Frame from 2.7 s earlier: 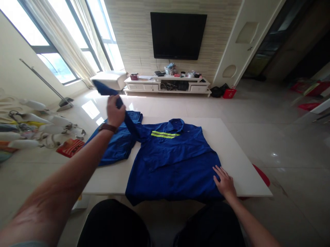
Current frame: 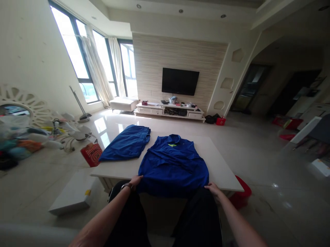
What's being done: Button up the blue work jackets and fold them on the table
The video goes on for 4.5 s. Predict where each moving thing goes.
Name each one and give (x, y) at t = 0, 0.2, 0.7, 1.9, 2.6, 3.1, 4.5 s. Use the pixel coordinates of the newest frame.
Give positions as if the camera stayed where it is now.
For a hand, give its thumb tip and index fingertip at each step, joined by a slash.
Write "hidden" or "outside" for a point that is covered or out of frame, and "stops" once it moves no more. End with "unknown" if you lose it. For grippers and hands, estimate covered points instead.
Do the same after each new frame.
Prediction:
blue work jacket with reflective stripe: (173, 165) (172, 163) (171, 168) (168, 172) stops
left hand: (147, 175)/(144, 176) (141, 165)/(141, 166) (134, 181)/(132, 177) (124, 183)/(127, 182) stops

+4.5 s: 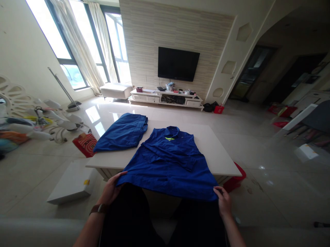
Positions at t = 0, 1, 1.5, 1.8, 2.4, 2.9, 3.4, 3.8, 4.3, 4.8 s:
blue work jacket with reflective stripe: (169, 161) (169, 162) (171, 168) (172, 158) (173, 149) (170, 152) (168, 154) (170, 152) (172, 151) (197, 147)
left hand: (123, 174)/(126, 172) (118, 180)/(125, 172) (122, 185)/(124, 182) (130, 152)/(130, 154) (150, 157)/(144, 150) (140, 162)/(139, 162) (145, 144)/(142, 147) (145, 135)/(143, 136) (161, 155)/(160, 150) (157, 157)/(157, 152)
right hand: (214, 188)/(215, 188) (214, 188)/(215, 188) (228, 200)/(226, 190) (219, 158)/(221, 161) (193, 165)/(194, 158) (207, 166)/(208, 167) (194, 145)/(197, 145) (199, 142)/(200, 144) (190, 160)/(188, 155) (203, 160)/(207, 157)

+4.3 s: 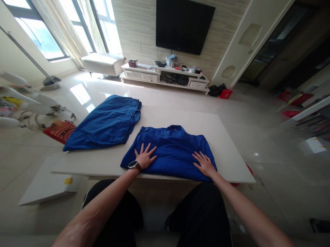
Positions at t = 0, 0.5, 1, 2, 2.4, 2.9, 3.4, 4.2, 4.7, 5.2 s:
blue work jacket with reflective stripe: (171, 153) (204, 146) (218, 142) (214, 128) (216, 131) stops
left hand: (156, 156)/(156, 147) (152, 158)/(151, 150) (149, 158)/(150, 150) (149, 159)/(149, 151) (149, 158)/(150, 151) (148, 158)/(149, 148) stops
right hand: (194, 163)/(191, 154) (209, 161)/(214, 156) (208, 154)/(211, 150) (209, 140)/(212, 136) (205, 165)/(202, 158) stops

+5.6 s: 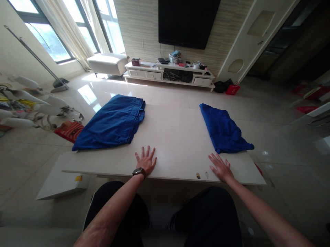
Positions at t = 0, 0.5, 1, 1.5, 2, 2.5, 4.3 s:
blue work jacket with reflective stripe and white logo: (112, 123) (112, 123) (112, 123) (112, 123) hidden hidden (182, 153)

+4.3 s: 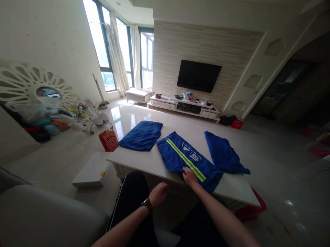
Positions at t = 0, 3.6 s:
blue work jacket with reflective stripe and white logo: (188, 161) (174, 157)
left hand: (162, 195)/(169, 192) (144, 174)/(144, 175)
right hand: (184, 172)/(182, 171) (229, 135)/(230, 134)

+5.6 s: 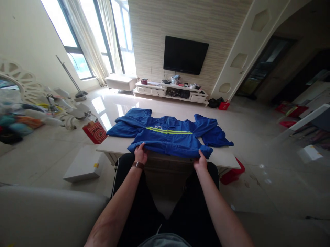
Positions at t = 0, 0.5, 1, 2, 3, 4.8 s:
blue work jacket with reflective stripe and white logo: (168, 137) (168, 145) (168, 144) stops
left hand: (145, 143)/(142, 145) (142, 162)/(136, 162) (173, 173)/(172, 175) (170, 163)/(170, 168) (173, 165)/(170, 168) unknown

